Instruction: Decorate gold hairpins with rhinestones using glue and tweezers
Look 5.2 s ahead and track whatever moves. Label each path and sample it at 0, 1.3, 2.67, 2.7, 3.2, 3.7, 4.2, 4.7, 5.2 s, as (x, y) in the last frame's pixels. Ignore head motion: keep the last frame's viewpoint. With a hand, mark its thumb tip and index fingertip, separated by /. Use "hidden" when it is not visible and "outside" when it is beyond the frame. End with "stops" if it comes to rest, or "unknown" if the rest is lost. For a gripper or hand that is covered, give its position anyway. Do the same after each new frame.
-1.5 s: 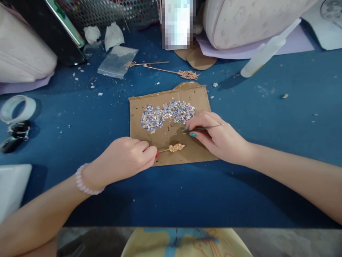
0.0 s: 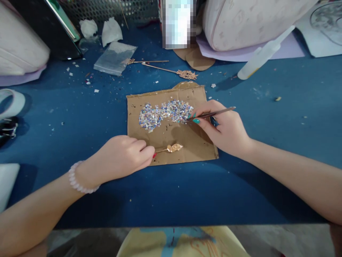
metal tweezers: (212, 114) (214, 106) (206, 121) (206, 121) (204, 124) (204, 124) (207, 123) stops
gold hairpin with ornate head: (169, 149) (171, 153) (176, 158) stops
left hand: (151, 151)/(140, 158) (147, 156)/(142, 164) (153, 160)/(145, 170) stops
right hand: (199, 117)/(194, 119) (199, 111)/(197, 111) (195, 122)/(190, 127) (195, 122)/(190, 127) (193, 125)/(189, 130) (192, 125)/(188, 129) (194, 125)/(189, 129) (195, 125)/(190, 129) (194, 127)/(192, 131)

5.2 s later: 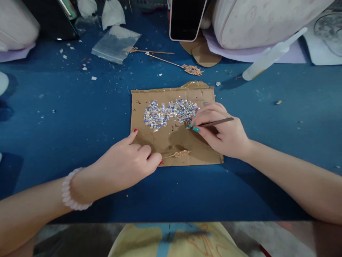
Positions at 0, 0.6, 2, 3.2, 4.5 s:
metal tweezers: (211, 123) (213, 122) (211, 128) (221, 111) (212, 127)
right hand: (197, 124)/(194, 128) (199, 126)/(195, 129) (198, 129)/(194, 135) (203, 115)/(200, 116) (198, 130)/(196, 133)

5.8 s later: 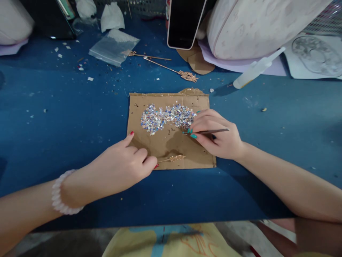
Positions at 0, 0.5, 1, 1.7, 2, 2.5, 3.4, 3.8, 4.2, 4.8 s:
metal tweezers: (206, 131) (208, 133) (209, 122) (208, 120) (208, 123) (210, 120) (208, 119) (209, 119) (210, 118) (213, 114)
right hand: (194, 133)/(191, 136) (192, 133)/(191, 136) (194, 123)/(191, 126) (196, 121)/(192, 126) (196, 124)/(192, 128) (198, 122)/(194, 125) (198, 119)/(193, 125) (199, 119)/(193, 125) (199, 118)/(194, 123) (196, 118)/(196, 117)

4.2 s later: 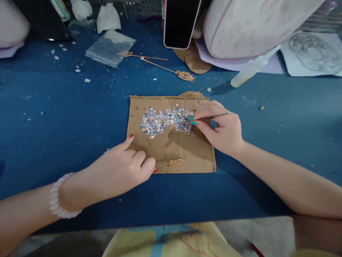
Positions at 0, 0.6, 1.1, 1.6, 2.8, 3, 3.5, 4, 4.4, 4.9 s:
metal tweezers: (207, 118) (210, 114) (204, 115) (202, 115) (205, 119) (205, 132) (201, 137) (207, 118) (204, 116) (203, 116)
right hand: (196, 118)/(192, 123) (193, 118)/(193, 117) (188, 118)/(189, 119) (188, 118)/(189, 119) (191, 121)/(192, 124) (190, 133)/(190, 136) (189, 138)/(189, 142) (191, 121)/(192, 122) (190, 119)/(191, 120) (189, 117)/(190, 119)

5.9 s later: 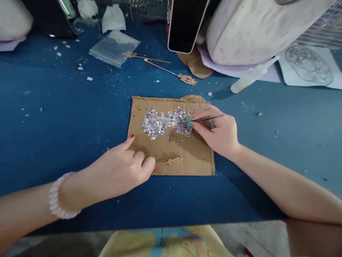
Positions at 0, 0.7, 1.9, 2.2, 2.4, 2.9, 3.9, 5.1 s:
metal tweezers: (204, 119) (202, 137) (198, 130) (198, 126) (201, 125) (205, 126) (203, 120) (206, 120)
right hand: (191, 121)/(191, 123) (187, 140)/(188, 143) (194, 134)/(188, 132) (196, 127)/(190, 120) (194, 125)/(189, 122) (197, 125)/(192, 124) (197, 120)/(192, 120) (200, 119)/(197, 120)

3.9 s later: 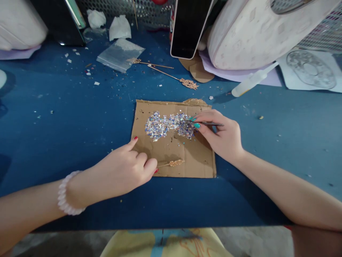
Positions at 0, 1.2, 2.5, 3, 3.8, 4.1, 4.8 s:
metal tweezers: (204, 124) (207, 123) (212, 121) (207, 121) (206, 124) (206, 125) (214, 120)
right hand: (198, 123)/(193, 123) (201, 122)/(198, 123) (204, 121)/(205, 119) (201, 122)/(198, 121) (200, 124)/(196, 123) (201, 124)/(197, 124) (208, 118)/(204, 119)

